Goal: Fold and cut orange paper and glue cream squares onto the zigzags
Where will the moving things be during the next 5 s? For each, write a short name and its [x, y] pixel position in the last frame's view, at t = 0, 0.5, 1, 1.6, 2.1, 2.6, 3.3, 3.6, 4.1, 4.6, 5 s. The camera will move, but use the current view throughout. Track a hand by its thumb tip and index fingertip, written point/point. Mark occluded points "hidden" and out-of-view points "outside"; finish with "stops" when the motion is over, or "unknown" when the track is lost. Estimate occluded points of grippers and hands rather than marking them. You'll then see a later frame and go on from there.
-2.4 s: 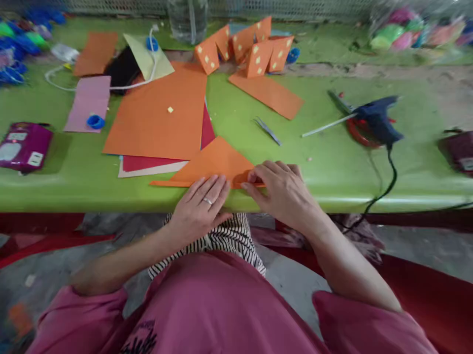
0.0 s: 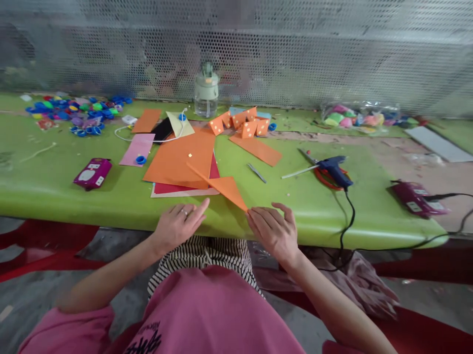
folded orange paper triangle: [225, 189] [183, 167] [203, 164] [206, 152] [205, 143] [208, 144] [223, 161] [224, 159] [225, 164] [216, 171] [222, 171]
left hand: [202, 212]/[211, 196] [203, 182]/[206, 178] [188, 171]/[200, 175] [194, 151]/[207, 148] [195, 157]/[203, 154] [199, 153]/[199, 163] [215, 177]/[206, 182] [210, 168]/[211, 171] [214, 177]/[210, 185] [209, 157]/[209, 163] [214, 164]/[213, 166]
right hand: [250, 214]/[246, 215] [242, 189]/[240, 195] [227, 170]/[225, 142] [228, 154]/[220, 151] [225, 155]/[223, 155] [222, 159]/[221, 157] [222, 153]/[221, 159] [227, 151]/[224, 155] [225, 153]/[226, 157] [217, 163]/[215, 165] [220, 158]/[224, 163]

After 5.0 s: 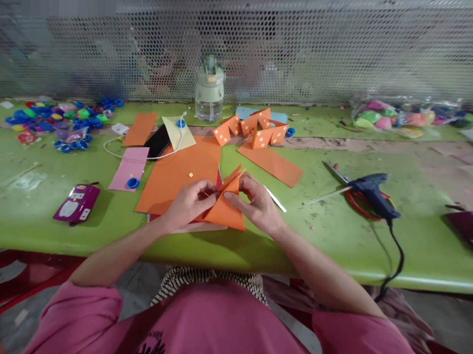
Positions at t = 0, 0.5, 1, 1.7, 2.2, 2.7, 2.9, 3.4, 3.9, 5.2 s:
folded orange paper triangle: [227, 206] [229, 210] [233, 213] [239, 201] [245, 200] [232, 203] [209, 186] [194, 182] [175, 197] [174, 196]
left hand: [217, 195]/[216, 195] [223, 202]/[218, 203] [224, 209]/[218, 211] [226, 214]/[221, 196] [224, 212]/[218, 212] [223, 202]/[210, 212] [202, 185]/[199, 193] unknown
right hand: [225, 193]/[230, 197] [224, 191]/[234, 185] [232, 186]/[238, 189] [236, 180]/[247, 189] [242, 176]/[249, 182] [233, 188]/[233, 188] [239, 201]/[234, 175] [236, 204]/[238, 196] [239, 200]/[244, 202] [238, 197]/[240, 196]

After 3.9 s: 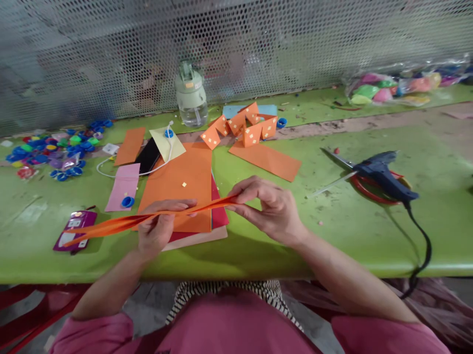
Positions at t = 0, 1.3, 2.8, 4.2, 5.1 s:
folded orange paper triangle: [159, 215] [156, 215] [182, 173] [186, 164] [186, 162]
left hand: [171, 209]/[186, 209] [169, 210]/[177, 208] [197, 187]/[192, 190] [193, 178]/[190, 184] [185, 188]/[183, 180]
right hand: [227, 209]/[233, 209] [226, 205]/[229, 203] [220, 193]/[224, 194] [225, 189]/[227, 190] [229, 185]/[232, 185]

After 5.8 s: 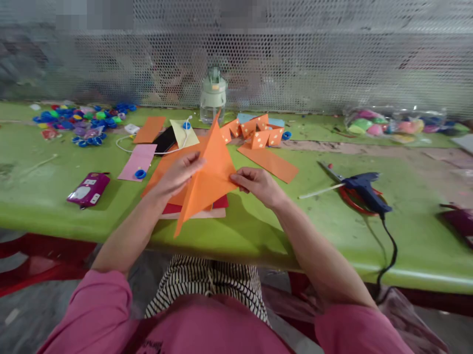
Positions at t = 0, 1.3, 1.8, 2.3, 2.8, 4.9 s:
folded orange paper triangle: [210, 175] [213, 170] [213, 169] [212, 171] [210, 162] [217, 210]
dark blue glue gun: [365, 190] [368, 192] [315, 170] [312, 171] stops
scissors with red and yellow handles: [347, 193] [347, 193] [347, 193] [346, 192] [351, 217] [245, 286]
left hand: [206, 158]/[209, 159] [209, 179]/[214, 175] [209, 178]/[212, 174] [213, 178]/[209, 181] [212, 170]/[207, 176] [218, 216]/[210, 239]
right hand: [228, 174]/[234, 184] [355, 200]/[363, 198] [319, 183]/[319, 174] [352, 195]/[358, 193] [303, 233]/[300, 215] [261, 327]/[227, 292]

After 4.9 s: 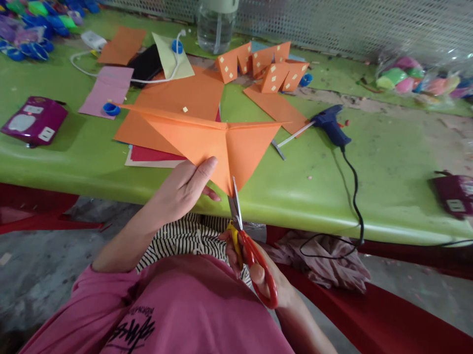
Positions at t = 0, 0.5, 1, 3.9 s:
folded orange paper triangle: [219, 148] [219, 148] [222, 153] [236, 176]
left hand: [220, 156]/[207, 185] [222, 157]/[213, 180] [221, 160]/[212, 186] [231, 188]/[220, 224]
right hand: [258, 270]/[220, 239] [255, 270]/[224, 248] [257, 275]/[226, 249] unknown

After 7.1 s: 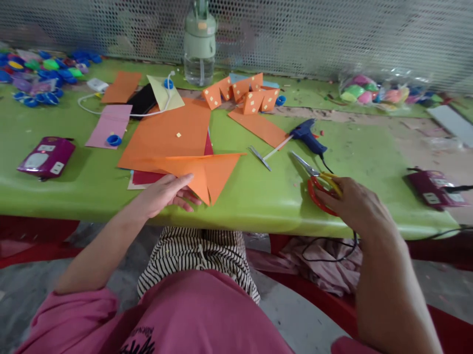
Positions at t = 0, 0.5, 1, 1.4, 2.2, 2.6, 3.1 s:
folded orange paper triangle: [202, 174] [200, 180] [200, 184] [199, 193] [200, 187] stops
left hand: [196, 174]/[200, 189] [182, 191]/[190, 186] [196, 211]/[202, 185] [188, 204]/[192, 203] [187, 183]/[187, 176] [189, 183]/[191, 185] [190, 186]/[194, 185]
right hand: [310, 186]/[324, 184] [222, 188]/[214, 173] [210, 215]/[213, 182] [213, 211]/[209, 200] [214, 194]/[213, 190] [212, 195]/[208, 190] [212, 193]/[208, 188]

